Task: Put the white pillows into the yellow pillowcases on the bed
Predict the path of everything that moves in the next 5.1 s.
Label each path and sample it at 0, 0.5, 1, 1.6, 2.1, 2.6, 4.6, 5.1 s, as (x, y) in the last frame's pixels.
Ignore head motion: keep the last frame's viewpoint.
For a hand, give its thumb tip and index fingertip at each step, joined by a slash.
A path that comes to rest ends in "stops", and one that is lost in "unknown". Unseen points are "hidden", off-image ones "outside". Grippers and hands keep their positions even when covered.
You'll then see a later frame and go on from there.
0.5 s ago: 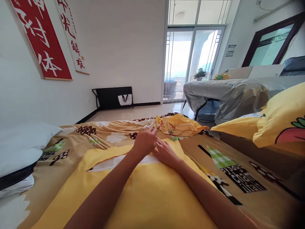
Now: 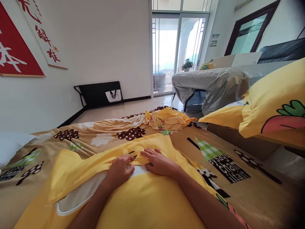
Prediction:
yellow pillowcase with "Hi" print: (138, 194) (140, 188) (138, 191) (146, 190) (154, 197) (158, 198) (157, 181) (156, 181)
white pillow: (137, 170) (137, 170) (137, 170) (137, 170) (116, 184) (108, 191) (117, 182) hidden
left hand: (132, 165)/(135, 160) (128, 162)/(129, 161) (125, 161)/(129, 156) (141, 182)/(149, 179) (157, 186)/(159, 171) (158, 182)/(160, 173) (168, 150)/(168, 140) unknown
right hand: (148, 166)/(140, 154) (164, 155)/(159, 155) (165, 147)/(157, 139) (162, 145)/(159, 136) (165, 146)/(159, 144) (158, 146)/(158, 143) (169, 143)/(162, 140) (167, 144)/(162, 141)

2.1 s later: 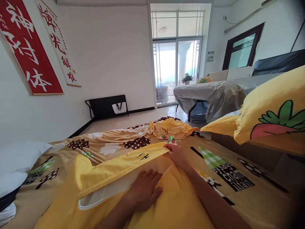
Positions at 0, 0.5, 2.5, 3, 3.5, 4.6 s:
yellow pillowcase with "Hi" print: (160, 200) (162, 201) (161, 186) (160, 185) (161, 187) (167, 184)
white pillow: (126, 182) (121, 186) (126, 183) hidden hidden (127, 179)
left hand: (162, 188)/(163, 176) (161, 184)/(164, 177) (171, 157)/(170, 148) unknown
right hand: (167, 153)/(162, 151) (162, 153)/(162, 150) (171, 150)/(165, 147) (169, 151)/(165, 148) (177, 150)/(170, 148) (174, 150)/(171, 150)

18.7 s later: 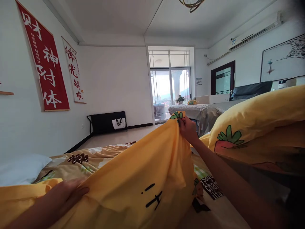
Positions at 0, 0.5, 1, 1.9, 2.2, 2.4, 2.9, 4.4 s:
yellow pillowcase with "Hi" print: (133, 188) (110, 176) (110, 187) (126, 188) (125, 188) (124, 187) (122, 188) (120, 174)
left hand: (89, 192)/(89, 193) (62, 133)/(66, 135) (76, 151)/(86, 149) (143, 132)/(142, 141) (140, 132)/(136, 141) (140, 132)/(140, 139) (123, 142)/(119, 129) (111, 129)/(107, 130)
right hand: (177, 119)/(179, 124) (173, 116)/(173, 122) (157, 120)/(161, 127) (156, 133)/(159, 136) (164, 137)/(167, 146) (165, 127)/(164, 137) (152, 119)/(161, 127) (149, 111)/(162, 117)

